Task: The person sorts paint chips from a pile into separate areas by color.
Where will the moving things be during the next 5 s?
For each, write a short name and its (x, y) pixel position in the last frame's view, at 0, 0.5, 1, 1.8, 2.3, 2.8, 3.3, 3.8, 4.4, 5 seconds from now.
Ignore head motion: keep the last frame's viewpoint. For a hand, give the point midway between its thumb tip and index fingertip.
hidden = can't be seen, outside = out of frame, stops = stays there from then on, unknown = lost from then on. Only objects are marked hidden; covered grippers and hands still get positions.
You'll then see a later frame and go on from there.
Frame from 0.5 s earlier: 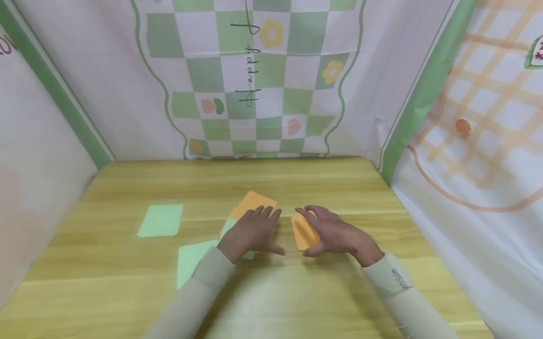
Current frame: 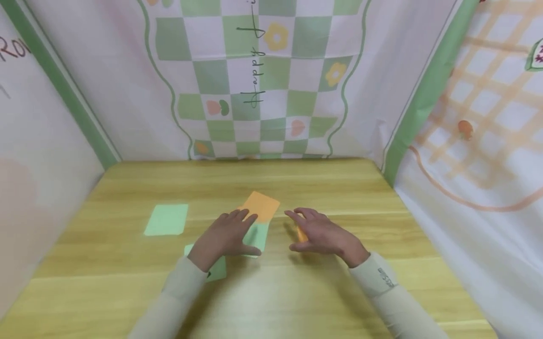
green paint chip: (209, 266) (209, 266) (209, 266) (209, 266) (209, 266) (201, 259) (201, 259) (200, 260) (199, 262) (193, 256)
left hand: (269, 234) (239, 237) (212, 242) (197, 257) (197, 258) (196, 258) (197, 259) (197, 261) (196, 263) (189, 257)
right hand: (300, 229) (279, 233) (262, 238) (237, 250) (229, 254) (228, 255) (229, 256) (228, 257) (228, 256) (220, 251)

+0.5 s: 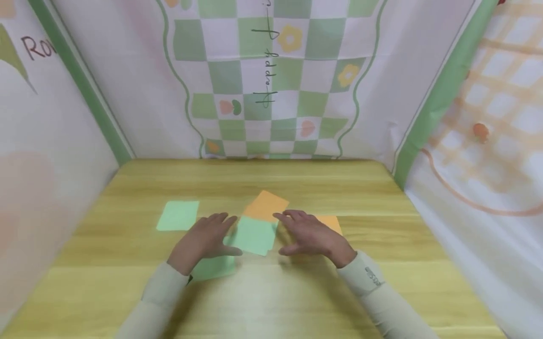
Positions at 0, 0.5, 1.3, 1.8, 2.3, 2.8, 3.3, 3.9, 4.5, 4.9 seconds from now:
green paint chip: (215, 264) (215, 264) (215, 264) (215, 264) (211, 255) (212, 255) (211, 256) (210, 258) (204, 252) (196, 242)
left hand: (250, 234) (223, 239) (208, 253) (208, 254) (207, 254) (208, 255) (208, 257) (208, 259) (200, 253) (193, 239)
right hand: (289, 232) (272, 237) (247, 247) (239, 251) (239, 252) (239, 253) (239, 254) (239, 253) (230, 248) (224, 240)

